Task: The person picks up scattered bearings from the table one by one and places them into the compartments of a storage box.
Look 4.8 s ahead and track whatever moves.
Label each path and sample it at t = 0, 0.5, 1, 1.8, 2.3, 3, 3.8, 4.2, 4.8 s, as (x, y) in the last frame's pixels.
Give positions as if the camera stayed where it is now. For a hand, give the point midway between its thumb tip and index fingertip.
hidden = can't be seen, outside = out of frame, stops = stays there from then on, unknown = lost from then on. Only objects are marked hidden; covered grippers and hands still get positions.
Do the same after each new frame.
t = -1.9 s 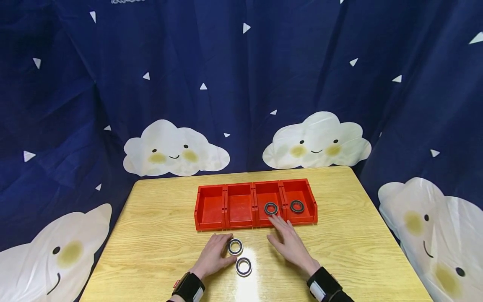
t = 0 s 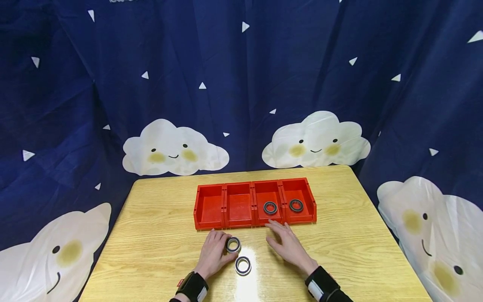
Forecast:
black and silver ring bearing: (233, 245) (233, 242) (234, 235) (238, 216) (240, 209) stops
left hand: (237, 245) (236, 242) (237, 235) (240, 216) (241, 210) stops

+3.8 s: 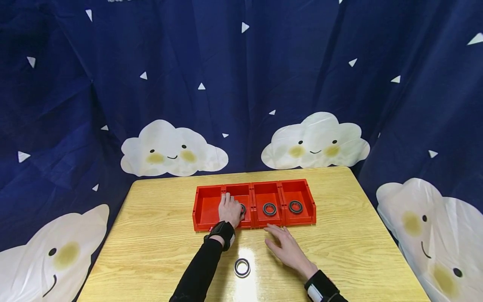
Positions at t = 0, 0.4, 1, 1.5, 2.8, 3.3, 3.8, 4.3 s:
left hand: (241, 212) (240, 212) (240, 212) (244, 203) (241, 228) (242, 242) (248, 246) (248, 265)
right hand: (267, 234) (267, 234) (267, 234) (269, 234) (275, 228) stops

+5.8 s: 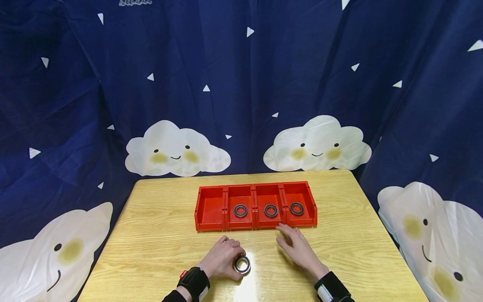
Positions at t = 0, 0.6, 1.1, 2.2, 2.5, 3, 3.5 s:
black and silver ring bearing: (241, 264) (235, 254) (225, 245) (208, 225) (206, 221) (206, 212) (208, 209)
left hand: (245, 267) (238, 256) (229, 246) (211, 226) (210, 221) (210, 214) (210, 209)

